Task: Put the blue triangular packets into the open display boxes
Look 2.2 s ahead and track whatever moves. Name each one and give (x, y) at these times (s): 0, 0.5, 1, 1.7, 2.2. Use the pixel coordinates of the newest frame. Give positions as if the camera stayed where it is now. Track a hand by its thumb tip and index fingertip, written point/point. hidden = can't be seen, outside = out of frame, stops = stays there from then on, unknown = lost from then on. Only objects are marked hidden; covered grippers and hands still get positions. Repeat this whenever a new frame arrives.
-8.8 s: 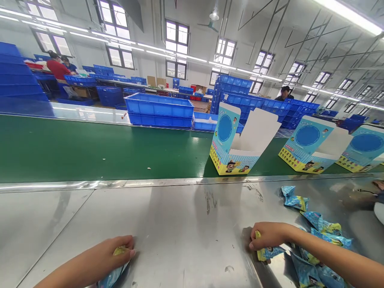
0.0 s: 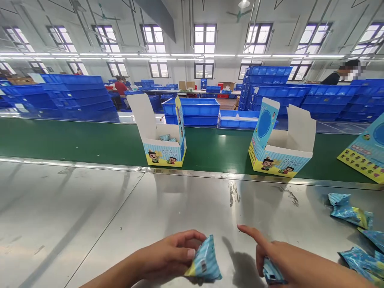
blue triangular packet: (205, 262) (239, 259) (270, 256) (268, 138) hidden
blue triangular packet: (273, 272) (283, 262) (293, 253) hidden hidden
left hand: (191, 259)/(206, 247) outside/(228, 252) outside/(232, 257) (224, 253)/(234, 251) (229, 253)/(239, 252)

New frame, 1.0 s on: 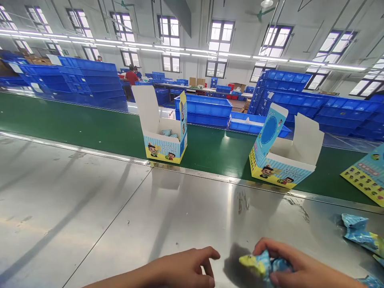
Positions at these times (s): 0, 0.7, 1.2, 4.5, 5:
blue triangular packet: (257, 265) (273, 146) hidden hidden hidden
blue triangular packet: hidden hidden hidden (181, 218) (216, 212)
blue triangular packet: hidden hidden hidden (348, 243) (352, 251)
left hand: outside/(219, 258) (211, 253)/(221, 253) (216, 254)/(226, 255) (193, 218)/(184, 209) (215, 215)/(216, 195)
right hand: (270, 276)/(255, 255) (273, 143)/(275, 143) (267, 156)/(269, 151) (350, 234)/(348, 239) (359, 261)/(336, 238)

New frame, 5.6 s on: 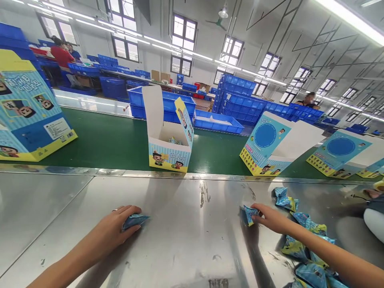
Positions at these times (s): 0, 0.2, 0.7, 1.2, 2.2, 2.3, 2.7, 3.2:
blue triangular packet: (135, 221) (138, 222) (145, 223) (149, 222) (160, 218) (162, 218) (171, 219) (179, 217)
blue triangular packet: (250, 214) (253, 212) (253, 215) (260, 214) (266, 225) (268, 224) (271, 220) (279, 220)
left hand: (138, 221)/(141, 215) (139, 224)/(144, 214) (147, 226)/(151, 216) (152, 219)/(152, 216) (165, 216)/(162, 205) (167, 217)/(164, 209) (178, 217)/(172, 206) (185, 213)/(180, 203)
right hand: (253, 216)/(250, 212) (255, 215)/(252, 209) (258, 216)/(255, 210) (260, 215)/(261, 216) (275, 231)/(261, 217) (275, 230)/(263, 217) (278, 224)/(268, 215) (283, 225)/(274, 218)

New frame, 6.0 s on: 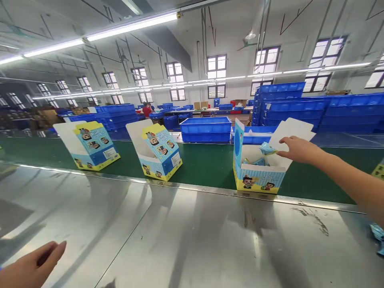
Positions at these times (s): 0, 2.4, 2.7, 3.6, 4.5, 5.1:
blue triangular packet: hidden (217, 225) (227, 227) (248, 238) (269, 237) (284, 240)
blue triangular packet: hidden outside outside (381, 266) outside outside
right hand: (275, 151)/(278, 144) outside outside outside/(378, 263) outside outside

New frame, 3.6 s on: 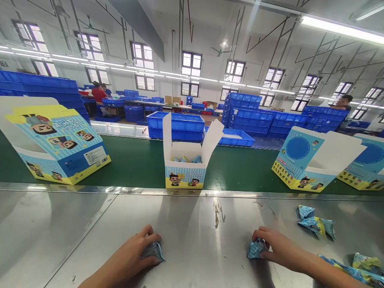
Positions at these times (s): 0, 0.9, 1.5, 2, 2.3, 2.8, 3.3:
blue triangular packet: (154, 251) (176, 245) (190, 245) (202, 239) (208, 236) (211, 233) (221, 233)
blue triangular packet: (256, 250) (273, 249) (282, 244) (295, 243) (296, 231) (309, 234) (318, 232)
left hand: (155, 255)/(161, 247) (179, 247)/(181, 240) (194, 247)/(193, 240) (208, 238)/(204, 234) (214, 235)/(209, 229) (219, 235)/(212, 228) (229, 232)/(220, 228)
right hand: (266, 258)/(255, 247) (283, 257)/(270, 245) (288, 246)/(278, 240) (300, 246)/(288, 237) (303, 234)/(291, 225) (315, 237)/(305, 228) (324, 235)/(315, 228)

